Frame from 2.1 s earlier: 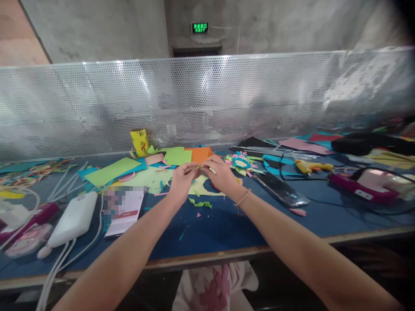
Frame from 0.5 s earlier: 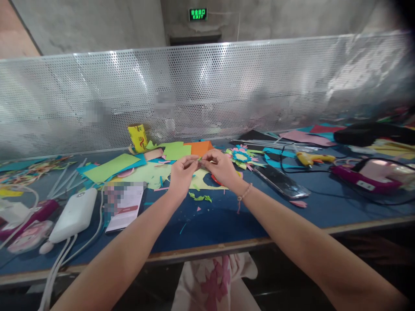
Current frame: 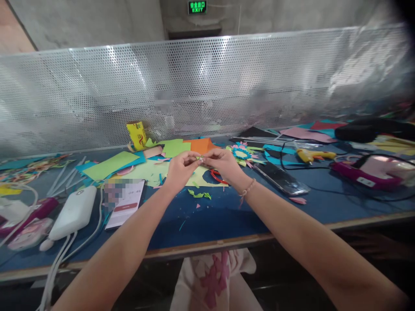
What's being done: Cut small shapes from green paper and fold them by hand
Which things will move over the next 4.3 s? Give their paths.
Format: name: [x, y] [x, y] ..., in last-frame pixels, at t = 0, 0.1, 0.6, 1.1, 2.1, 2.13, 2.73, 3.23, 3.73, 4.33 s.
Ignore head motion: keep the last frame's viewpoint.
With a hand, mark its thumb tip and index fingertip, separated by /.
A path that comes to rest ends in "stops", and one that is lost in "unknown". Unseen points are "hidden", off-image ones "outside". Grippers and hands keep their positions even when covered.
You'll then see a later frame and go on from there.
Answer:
small folded green paper shape: [198, 158] [198, 158] [196, 161] [199, 185] [189, 192] stops
red and yellow scissors: [218, 175] [218, 175] [218, 175] [218, 175] [218, 175] [218, 175] [218, 175] [216, 170] [217, 169] [216, 155]
left hand: [203, 161]/[201, 158] [203, 161]/[200, 158] [198, 167]/[195, 160] [194, 191]/[200, 189] [192, 179]/[191, 181] [193, 179]/[192, 181] [169, 173]/[171, 171] [179, 180]/[176, 176] [173, 176]/[177, 172] [185, 162]/[187, 159]
right hand: [201, 159]/[202, 160] [200, 160]/[201, 161] [197, 164]/[198, 166] [206, 187]/[206, 187] [213, 195]/[214, 198] [213, 195]/[214, 198] [210, 196]/[211, 199] [217, 169]/[216, 169] [220, 175]/[218, 165] [214, 159]/[217, 151]

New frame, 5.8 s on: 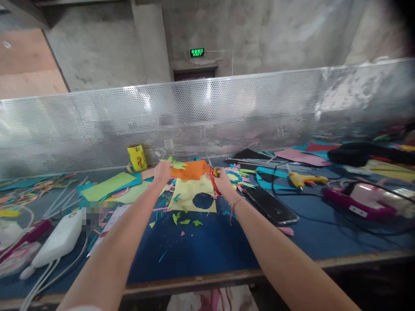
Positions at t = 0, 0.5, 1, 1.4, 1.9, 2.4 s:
red and yellow scissors: [213, 177] [215, 177] [231, 164] [226, 163] [214, 184] [212, 191]
green paper sheet: [175, 164] [190, 171] [197, 170] [196, 182] [176, 164] [188, 168]
left hand: [170, 169]/[173, 168] [179, 179]/[183, 171] [173, 172]/[178, 170] [188, 184]/[190, 183] [164, 169]/[166, 169] [173, 173]/[175, 171]
right hand: [207, 175]/[213, 169] [205, 171]/[209, 173] [217, 167]/[225, 157] [213, 171]/[218, 156] [213, 195]/[207, 182] [208, 201]/[203, 195]

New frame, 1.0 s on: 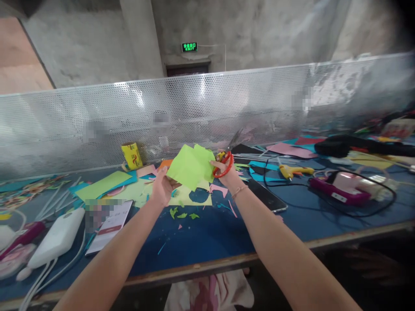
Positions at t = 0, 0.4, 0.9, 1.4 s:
red and yellow scissors: [225, 159] [221, 158] [210, 179] [208, 186]
green paper sheet: [193, 166] [192, 178] [172, 161] [184, 164]
left hand: [169, 169]/[174, 167] [185, 180]/[186, 179] [160, 166]/[162, 166] [169, 169]/[171, 168]
right hand: [211, 162]/[220, 152] [208, 166]/[212, 151] [209, 189]/[203, 177] [204, 195]/[199, 190]

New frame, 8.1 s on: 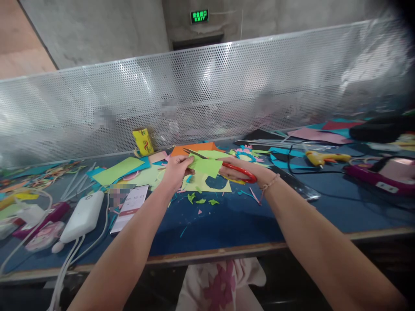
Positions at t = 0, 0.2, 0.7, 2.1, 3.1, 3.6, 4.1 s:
red and yellow scissors: [228, 166] [228, 166] [221, 162] [210, 164] [213, 169] stops
green paper sheet: [210, 155] [211, 156] [212, 150] [231, 152] stops
small green paper rectangle: hidden hidden [206, 171] [198, 161] [173, 148] [181, 149] [187, 151]
left hand: [198, 157]/[194, 162] [200, 159]/[196, 164] [198, 159]/[198, 163] [201, 165]/[202, 164] [173, 148]/[171, 149] [180, 150]/[177, 148] [186, 152]/[184, 149]

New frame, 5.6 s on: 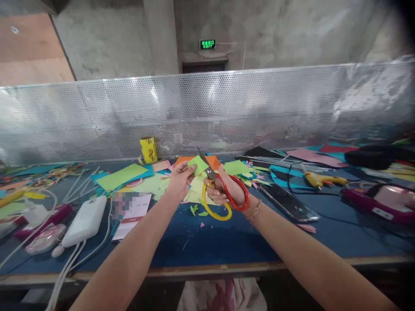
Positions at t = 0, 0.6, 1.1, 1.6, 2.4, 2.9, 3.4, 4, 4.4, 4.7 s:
red and yellow scissors: [216, 181] [216, 181] [232, 170] [221, 175] [220, 179] [212, 183] [211, 182] [212, 182] [229, 172] [227, 172]
small green paper rectangle: [198, 165] [200, 166] [198, 167] [204, 175] [185, 165] [192, 166] [190, 167] [192, 170] [191, 171] [195, 172]
left hand: [197, 166]/[193, 162] [199, 167]/[195, 163] [198, 168]/[194, 164] [206, 177]/[202, 175] [190, 166]/[186, 164] [197, 168]/[193, 166] [192, 164]/[190, 165] [196, 167]/[195, 170] [196, 173]/[193, 169] [199, 175]/[195, 171]
right hand: [218, 165]/[209, 185] [219, 164]/[209, 183] [231, 155]/[224, 168] [206, 180]/[214, 172] [210, 180]/[213, 178] [204, 187]/[207, 186] [204, 183]/[210, 187] [203, 180]/[210, 189] [221, 165]/[224, 175] unknown

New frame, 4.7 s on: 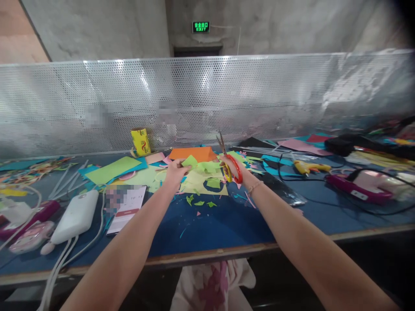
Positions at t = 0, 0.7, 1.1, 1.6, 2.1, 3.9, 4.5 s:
red and yellow scissors: [222, 162] [217, 163] [218, 164] [209, 171] stops
small green paper rectangle: [190, 162] [201, 169] [202, 169] [187, 158] stops
left hand: [194, 166]/[190, 161] [205, 170]/[202, 168] [203, 168]/[197, 171] [189, 157]/[184, 156] [191, 157]/[188, 156] stops

